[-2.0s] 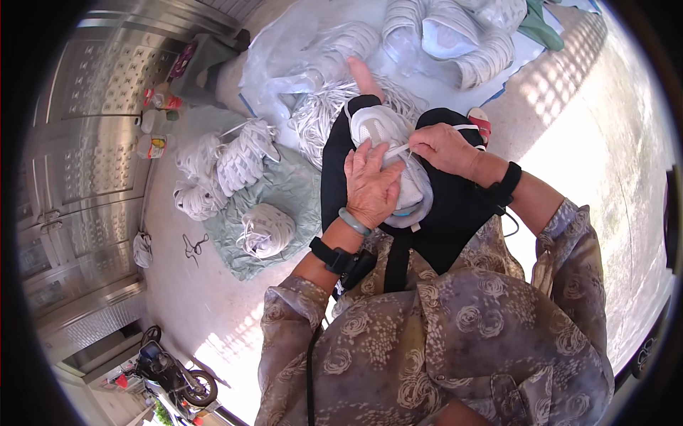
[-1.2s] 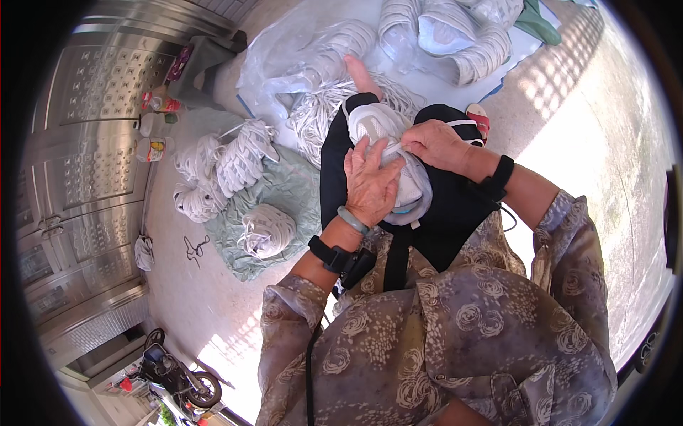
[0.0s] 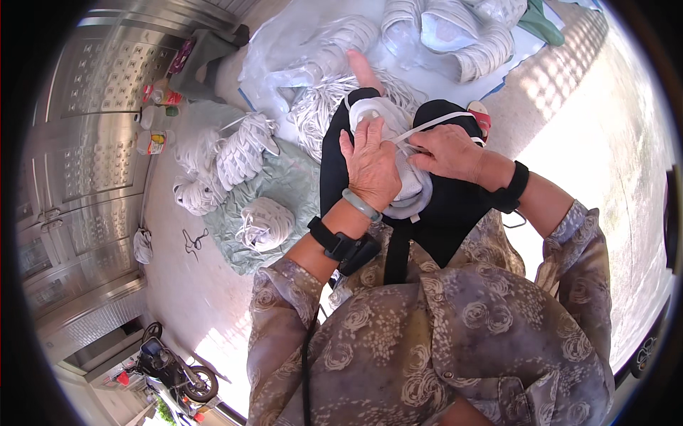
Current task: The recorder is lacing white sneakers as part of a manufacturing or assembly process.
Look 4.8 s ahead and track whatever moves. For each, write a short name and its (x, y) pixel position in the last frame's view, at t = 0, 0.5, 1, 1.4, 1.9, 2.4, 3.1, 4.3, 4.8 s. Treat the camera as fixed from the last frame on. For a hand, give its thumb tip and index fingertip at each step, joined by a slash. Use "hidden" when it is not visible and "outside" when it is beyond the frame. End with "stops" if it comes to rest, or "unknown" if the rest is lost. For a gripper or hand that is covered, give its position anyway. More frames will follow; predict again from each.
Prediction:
flat white shoelace: (406, 136) (367, 167) (394, 147) (401, 140) (392, 156) (390, 164) (387, 160) (393, 137) (399, 141)
left hand: (388, 162)/(387, 155) (260, 251)/(258, 249) (362, 165)/(355, 152) (380, 168)/(374, 166) (341, 235)/(339, 234) (305, 274)/(304, 278) (319, 261)/(316, 256) (381, 187)/(383, 176) (381, 150)/(384, 139)
right hand: (419, 160)/(423, 152) (424, 142)/(421, 136) (416, 129)/(418, 127) (429, 117)/(429, 119) (409, 127)/(412, 137) (407, 151)/(403, 148) (409, 155)/(398, 146) (415, 146)/(409, 143) (425, 161)/(422, 153)

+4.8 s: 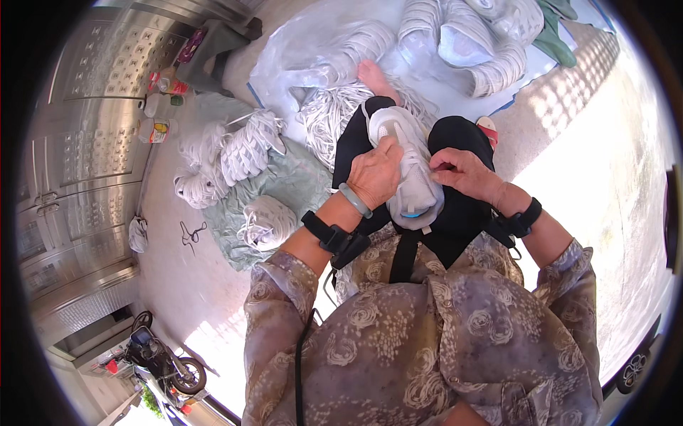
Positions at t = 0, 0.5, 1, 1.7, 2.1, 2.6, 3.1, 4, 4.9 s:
flat white shoelace: (412, 159) (402, 160) (395, 163) (410, 155) (411, 154) (415, 152) (412, 155) (446, 149) (453, 147)
left hand: (395, 166)/(398, 156) (383, 179)/(385, 174) (344, 155)/(343, 147) (343, 168)/(340, 169) (365, 160)/(365, 162) (379, 161)/(381, 162) (379, 171)/(380, 164) (397, 183)/(386, 167) (389, 183)/(384, 177)
right hand: (435, 179)/(433, 171) (415, 166)/(407, 155) (434, 80)/(432, 80) (562, 75)/(545, 71) (556, 72)/(544, 67) (493, 120)/(488, 112) (464, 137)/(464, 131) (409, 171)/(405, 169) (404, 177)/(399, 171)

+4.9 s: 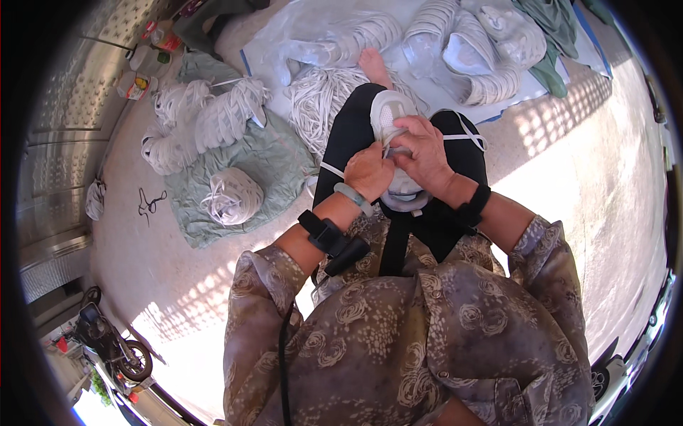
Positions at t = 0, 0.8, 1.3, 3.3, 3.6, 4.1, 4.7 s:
flat white shoelace: (454, 136) (449, 136) (418, 146) (391, 147) (417, 152) (415, 154) (402, 149)
left hand: (384, 160)/(379, 155) (377, 162)/(381, 154) (376, 162)/(375, 144) (366, 147)/(366, 141) (385, 154)/(392, 141) (385, 160)/(383, 148) (388, 188)/(385, 166)
right hand: (400, 158)/(397, 150) (390, 153)/(389, 149) (534, 179)/(534, 170) (427, 152)/(432, 149) (499, 160)/(506, 160) (502, 167)/(510, 170) (421, 185)/(427, 176)

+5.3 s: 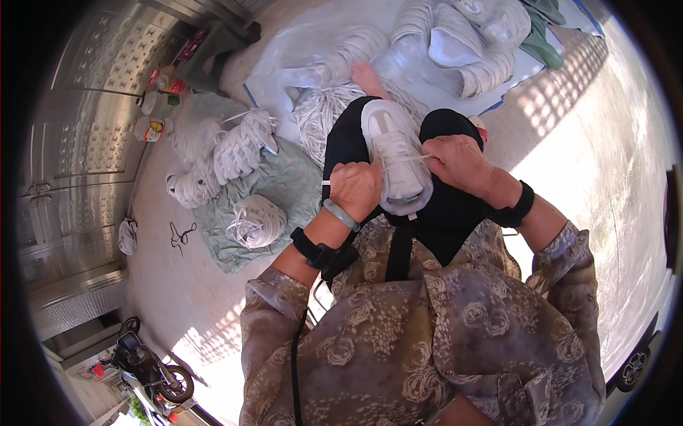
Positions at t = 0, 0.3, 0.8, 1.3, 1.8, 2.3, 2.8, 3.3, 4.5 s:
flat white shoelace: (402, 158) (407, 160) (417, 140) (384, 157) (395, 158) (395, 160) (402, 150) (402, 156) (398, 151)
left hand: (378, 176)/(372, 175) (399, 172)/(396, 168) (419, 143)/(421, 133) (243, 188)/(242, 152) (211, 238)/(209, 236) (236, 234)/(243, 248) (374, 157)/(378, 170) (398, 172)/(404, 169) (375, 157)/(375, 154)
right hand: (431, 160)/(431, 153) (412, 211)/(421, 205) (442, 191)/(444, 190) (532, 137)/(534, 134) (616, 133)/(613, 124) (549, 139)/(548, 150) (416, 140)/(414, 142) (426, 144)/(426, 144) (419, 160)/(431, 164)

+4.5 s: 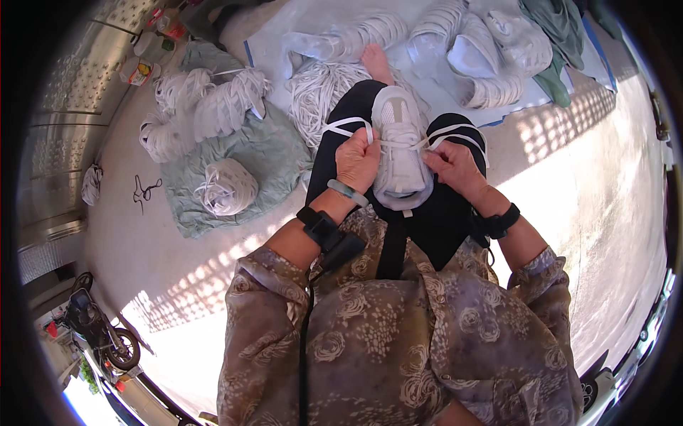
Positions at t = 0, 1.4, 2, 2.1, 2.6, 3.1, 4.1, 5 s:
flat white shoelace: (403, 143) (401, 136) (392, 136) (392, 136) (395, 136) (408, 138) (408, 135) (416, 136)
left hand: (376, 143)/(377, 140) (397, 178)/(385, 145) (385, 162)/(379, 147) (385, 160)/(384, 147) (383, 159)/(384, 145) (444, 182)/(442, 185) (387, 165)/(383, 159) (386, 161)/(388, 157)
right hand: (424, 156)/(433, 164) (412, 171)/(417, 150) (407, 160)/(411, 154) (404, 155)/(406, 152) (420, 159)/(418, 154) (462, 189)/(469, 186) (422, 167)/(432, 157) (422, 169)/(432, 160)

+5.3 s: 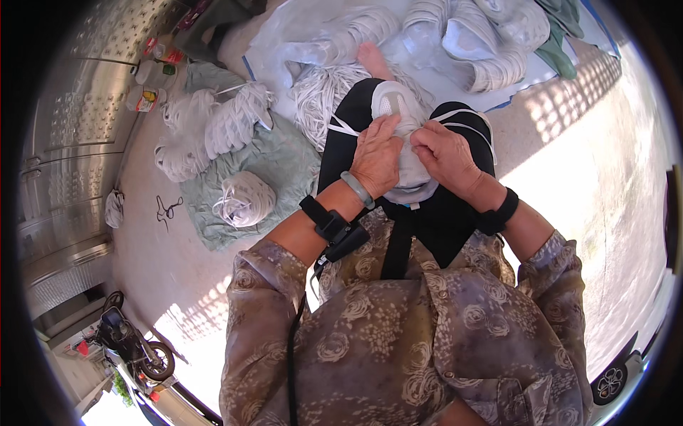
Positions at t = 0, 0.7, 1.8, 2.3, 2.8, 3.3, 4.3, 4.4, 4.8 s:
flat white shoelace: (409, 129) (415, 138) (407, 141) (419, 142) (422, 141) (424, 131) (435, 120) (435, 120) (379, 150)
left hand: (395, 156)/(400, 147) (374, 137)/(372, 130) (335, 112)/(338, 112) (385, 152)/(379, 145) (386, 161)/(379, 144) (409, 146)/(410, 141) (417, 150)/(418, 142) (409, 153)/(410, 145) (240, 218)/(239, 212)
right hand: (419, 150)/(418, 143) (499, 152)/(501, 151) (454, 160)/(454, 157) (543, 175)/(543, 177) (494, 165)/(495, 153) (422, 161)/(427, 143) (434, 158)/(421, 143) (431, 160)/(419, 138) (429, 158)/(431, 123)

